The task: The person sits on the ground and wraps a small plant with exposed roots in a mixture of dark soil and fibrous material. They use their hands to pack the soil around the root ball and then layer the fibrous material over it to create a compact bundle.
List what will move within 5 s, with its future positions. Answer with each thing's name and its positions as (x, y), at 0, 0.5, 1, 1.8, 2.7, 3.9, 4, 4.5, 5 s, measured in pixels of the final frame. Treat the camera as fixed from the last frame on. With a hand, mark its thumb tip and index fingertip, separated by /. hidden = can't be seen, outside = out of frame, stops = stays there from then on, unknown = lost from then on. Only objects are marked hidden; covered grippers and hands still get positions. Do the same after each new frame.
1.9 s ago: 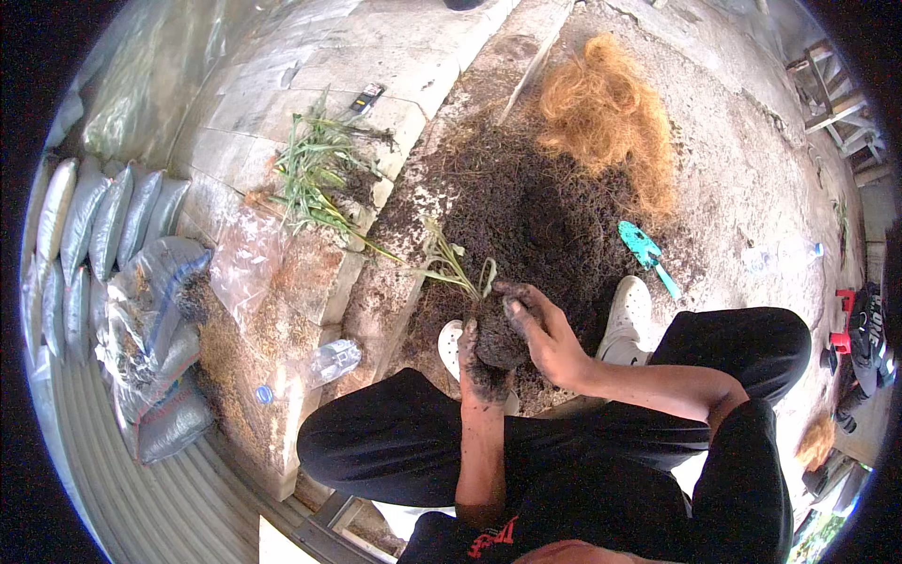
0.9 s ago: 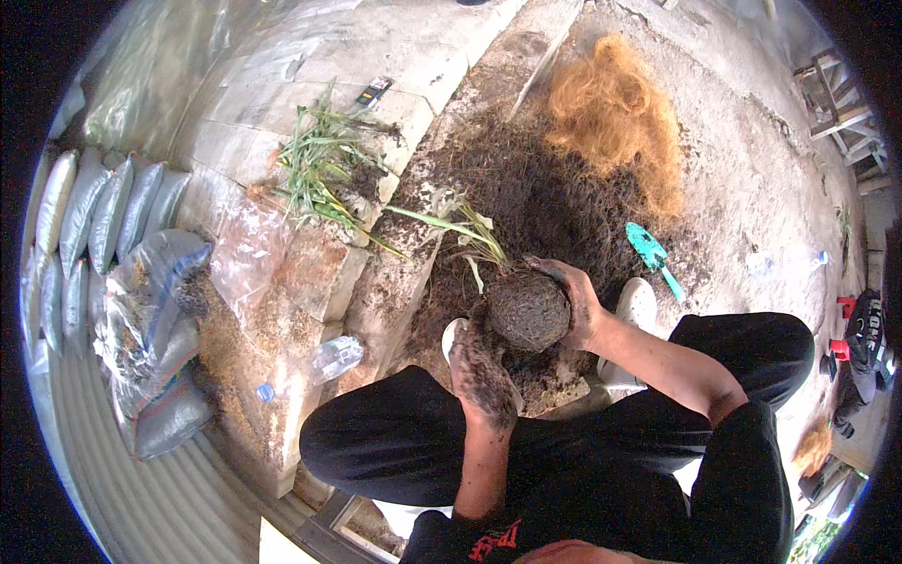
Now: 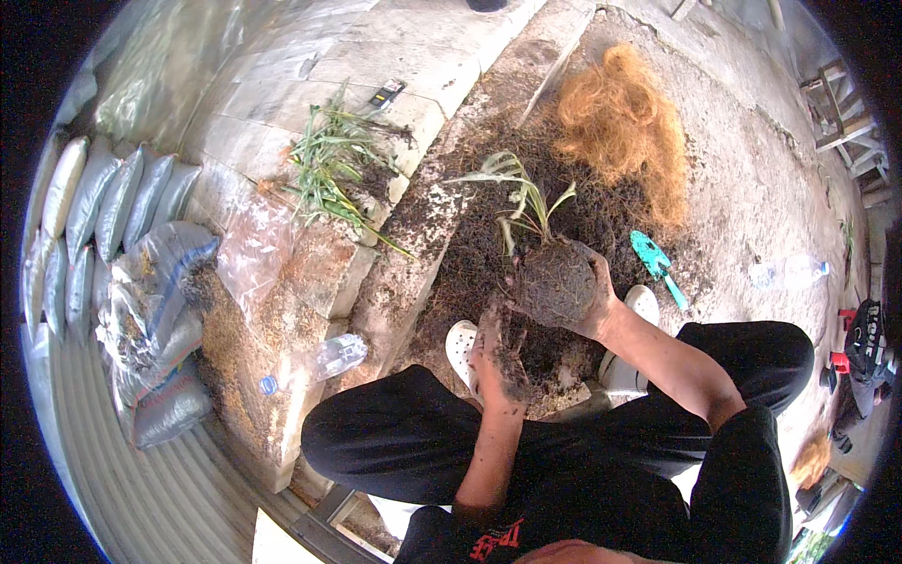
small plant with soil root ball: (554, 285) (519, 331) (499, 335) (528, 289) (508, 330) (500, 329) stops
left hand: (495, 320)/(504, 298) (472, 338)/(494, 312) (452, 338)/(472, 307) (448, 327)/(465, 300) (449, 330)/(476, 299) (451, 321)/(473, 294) (450, 322)/(472, 296) (451, 324)/(469, 296) (449, 326)/(465, 302)
right hand: (569, 242)/(530, 248) (539, 288)/(517, 290) (531, 283)/(518, 279) (547, 253)/(513, 258) (518, 270)/(508, 252) (571, 277)/(565, 265) (577, 276)/(571, 264) (551, 286)/(554, 272) (551, 273)/(550, 248)

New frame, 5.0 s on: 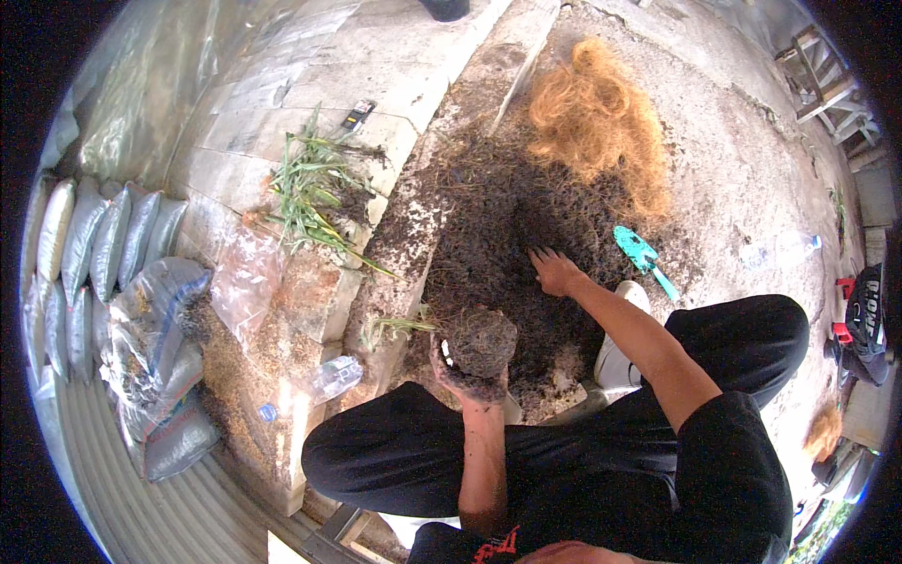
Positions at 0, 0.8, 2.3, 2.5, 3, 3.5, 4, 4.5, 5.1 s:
right hand: (536, 277)/(533, 252) (546, 247)/(544, 238) (537, 290)/(532, 263) (540, 321)/(528, 293) (539, 284)/(530, 268) (552, 243)/(557, 241) (560, 249)/(574, 242) (562, 225)/(551, 229) (539, 241)/(525, 235)

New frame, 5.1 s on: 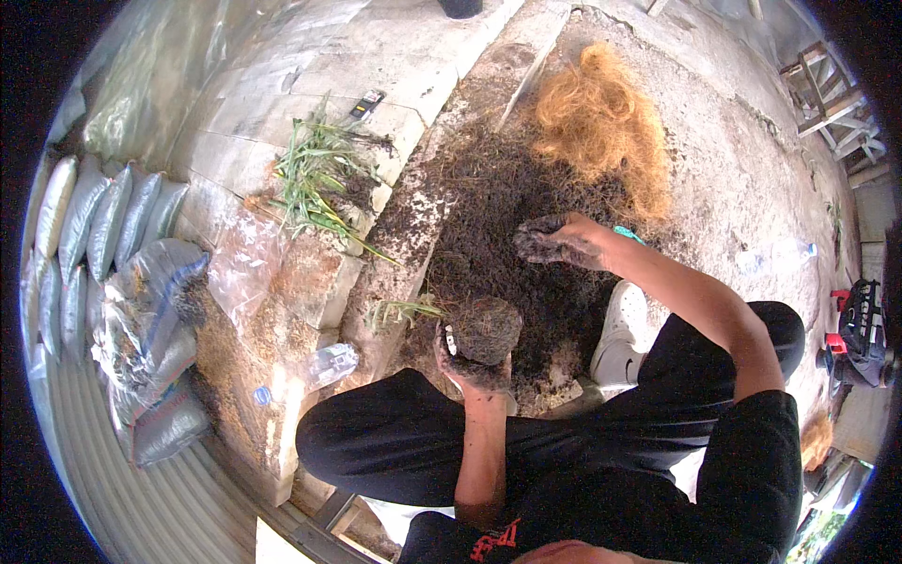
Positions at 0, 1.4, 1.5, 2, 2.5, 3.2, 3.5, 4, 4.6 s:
small plant with soil root ball: (485, 329) (510, 330) (514, 340) (519, 341) (532, 347) (517, 336) (514, 336) (507, 336) (502, 336)
left hand: (439, 330)/(460, 307) (465, 311)/(493, 289) (472, 311)/(499, 297) (483, 310)/(508, 302) (495, 320)/(518, 307) (461, 321)/(502, 302) (468, 322)/(492, 305) (462, 326)/(487, 308) (453, 326)/(492, 306)
right hand: (547, 233)/(532, 227) (533, 363)/(493, 327) (532, 371)/(499, 349) (538, 378)/(507, 363) (550, 384)/(528, 374) (517, 255)/(520, 231) (520, 231)/(523, 212) (532, 251)/(526, 238) (538, 204)/(524, 205)

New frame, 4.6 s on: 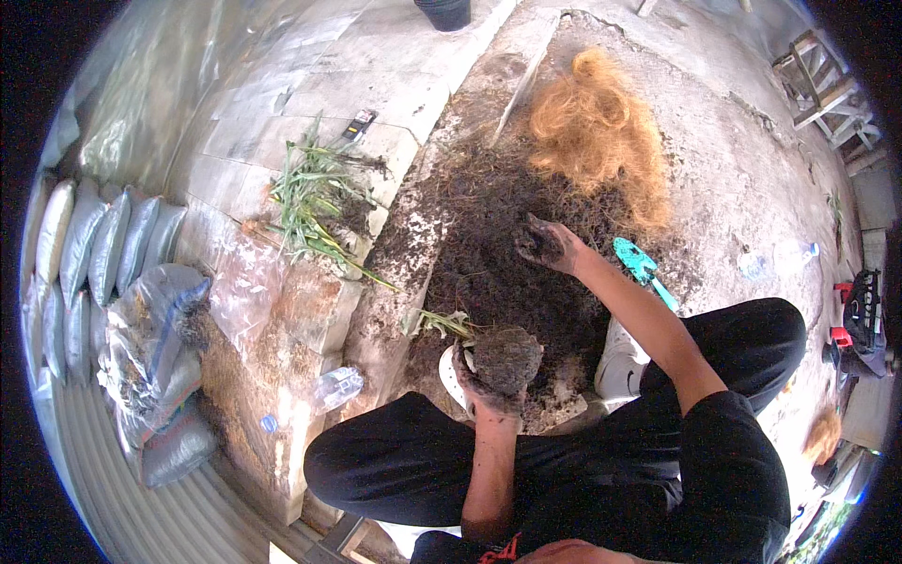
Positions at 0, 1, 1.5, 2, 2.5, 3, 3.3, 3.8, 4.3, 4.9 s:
right hand: (539, 220)/(524, 221) (530, 234)/(527, 229) (526, 251)/(518, 247) (529, 247)/(516, 247) (531, 253)/(516, 248) (532, 253)/(515, 252) (531, 266)/(521, 260) (517, 259)/(519, 246) (520, 238)/(507, 230) (525, 227)/(503, 226)

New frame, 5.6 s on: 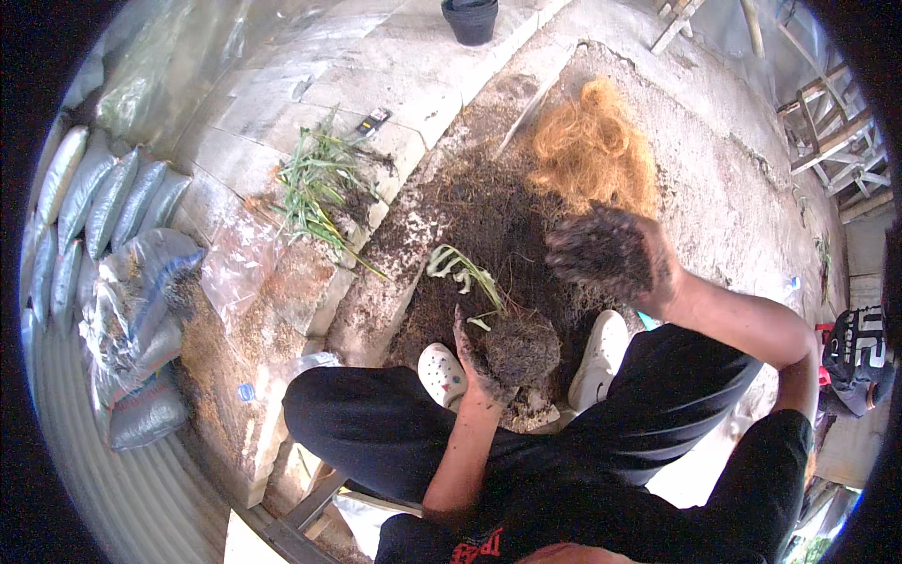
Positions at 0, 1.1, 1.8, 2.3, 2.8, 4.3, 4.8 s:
small plant with soil root ball: (520, 348) (507, 317) (479, 292) (459, 293) (454, 267) (456, 281) (454, 294)
left hand: (460, 315)/(503, 295) (461, 250)/(525, 236) (377, 257)/(440, 226) (374, 265)/(417, 237) (386, 260)/(436, 229) (397, 263)/(449, 234) (408, 265)/(439, 240)
right hand: (631, 210)/(569, 227) (549, 371)/(484, 317) (529, 365)/(463, 280) (492, 350)/(429, 277) (462, 322)/(431, 260) (519, 361)/(450, 263) (478, 346)/(436, 308)

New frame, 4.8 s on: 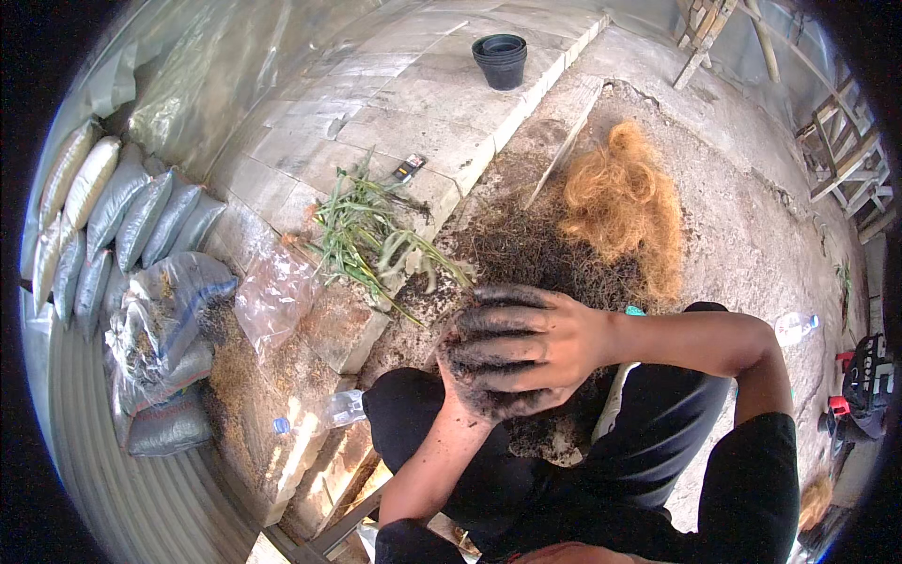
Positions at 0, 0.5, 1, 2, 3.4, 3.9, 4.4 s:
small plant with soil root ball: (496, 355) (492, 345) (498, 338) (504, 327) (480, 330) (475, 328) (475, 325)
left hand: (452, 323)/(483, 302) (457, 315)/(493, 285) (447, 310)/(485, 283) (447, 308)/(490, 280) (440, 305)/(477, 283) (429, 310)/(466, 278) (424, 313)/(468, 282)
right hand: (516, 404)/(481, 372) (531, 409)/(497, 370) (553, 402)/(503, 324) (537, 386)/(477, 305) (542, 405)/(473, 340) (522, 397)/(462, 343) (525, 402)/(466, 347)

